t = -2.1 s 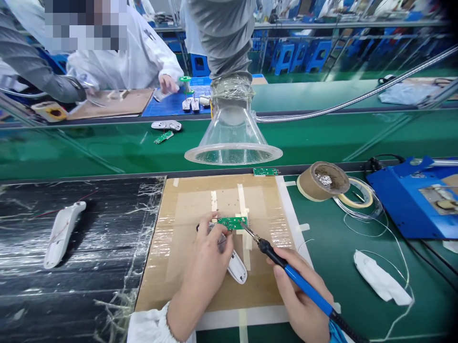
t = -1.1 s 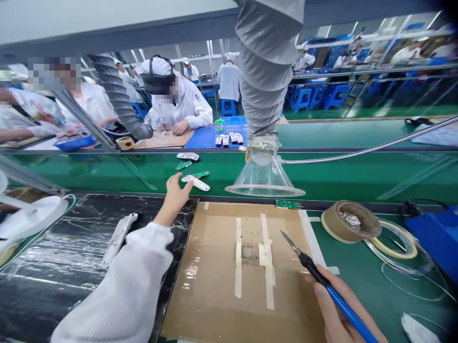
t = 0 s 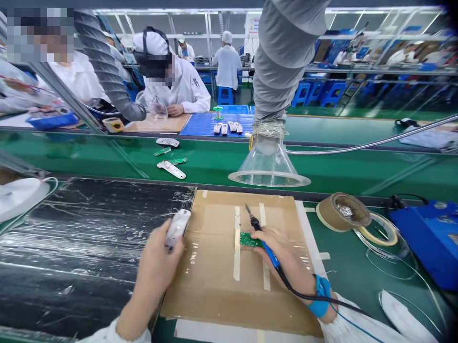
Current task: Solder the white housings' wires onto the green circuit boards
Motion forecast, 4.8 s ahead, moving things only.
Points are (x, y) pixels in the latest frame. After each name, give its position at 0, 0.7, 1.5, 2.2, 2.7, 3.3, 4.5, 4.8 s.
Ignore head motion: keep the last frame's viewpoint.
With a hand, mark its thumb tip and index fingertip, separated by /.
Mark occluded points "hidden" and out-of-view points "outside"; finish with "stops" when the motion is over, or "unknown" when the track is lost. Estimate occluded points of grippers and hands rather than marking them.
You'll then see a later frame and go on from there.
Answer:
blue soldering iron: (266, 247) (267, 247) (277, 246) (281, 248) (296, 270) (293, 270) stops
white plastic housing: (177, 230) (202, 256) (226, 285) (221, 283) (211, 268) stops
left hand: (177, 237)/(171, 221) (222, 228)/(227, 221) (243, 242)/(247, 252) (240, 240)/(242, 251) (236, 231)/(233, 240) stops
right hand: (258, 244)/(251, 239) (258, 243)/(250, 235) (259, 241)/(257, 234) (267, 240)/(264, 228) (283, 262)/(279, 252) (279, 263)/(275, 254) (279, 261)/(275, 251) (280, 259)/(275, 250)

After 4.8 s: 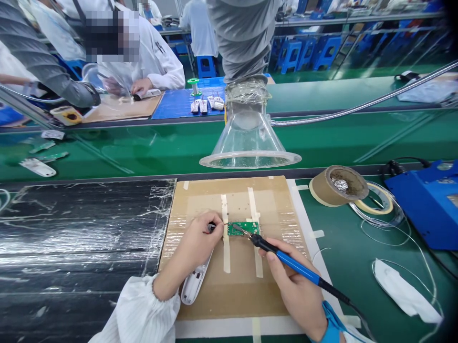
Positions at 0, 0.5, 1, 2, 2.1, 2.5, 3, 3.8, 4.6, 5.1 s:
left hand: (221, 225)/(219, 233) (221, 225)/(219, 233) (204, 240)/(213, 235) (219, 227)/(218, 235) stops

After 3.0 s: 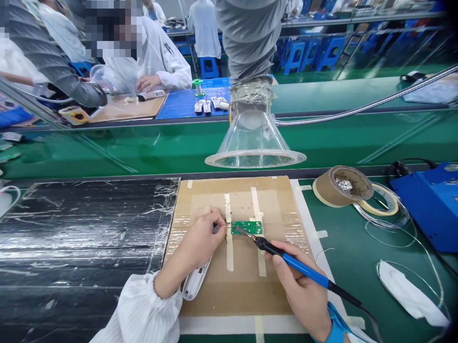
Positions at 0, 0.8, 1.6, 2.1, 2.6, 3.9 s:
white plastic housing: (200, 267) (200, 266) (198, 266) (198, 266) (198, 268) (202, 256)
left hand: (221, 226)/(222, 234) (223, 228)/(227, 237) (224, 227)/(226, 237) (224, 226)/(226, 236) (223, 223)/(226, 234) (207, 236)/(216, 224)

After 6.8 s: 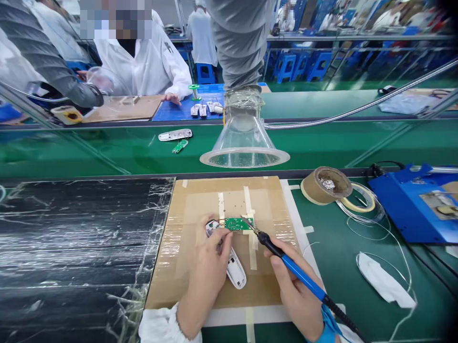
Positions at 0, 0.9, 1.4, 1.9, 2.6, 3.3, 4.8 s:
blue soldering iron: (288, 261) (292, 272) stops
right hand: (273, 258)/(271, 241) (276, 263)/(274, 253) (274, 263)/(271, 252) (275, 263)/(271, 252) (277, 262)/(274, 253) (278, 262)/(277, 251) (275, 261)/(272, 251)

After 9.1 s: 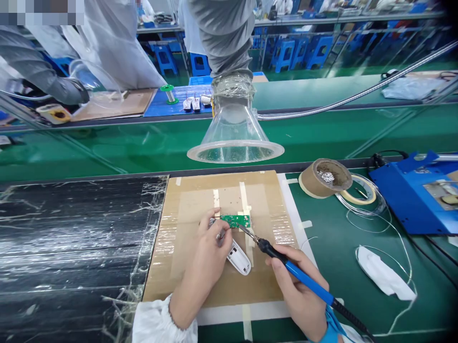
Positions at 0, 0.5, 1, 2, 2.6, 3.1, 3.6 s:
blue soldering iron: (291, 268) (287, 269) (288, 269) (295, 265) (304, 267) hidden hidden
white plastic housing: (233, 251) (231, 253) (231, 253) (231, 252) (231, 243) (170, 167) (148, 145)
left hand: (223, 230)/(230, 234) (224, 230)/(229, 233) (224, 230)/(229, 233) (219, 229)/(229, 227) (221, 221)/(225, 211) (165, 157)/(155, 146) (162, 176)/(159, 167)
right hand: (273, 260)/(272, 248) (270, 259)/(268, 250) (271, 259)/(269, 249) (281, 256)/(279, 249) (290, 255)/(287, 248) unknown

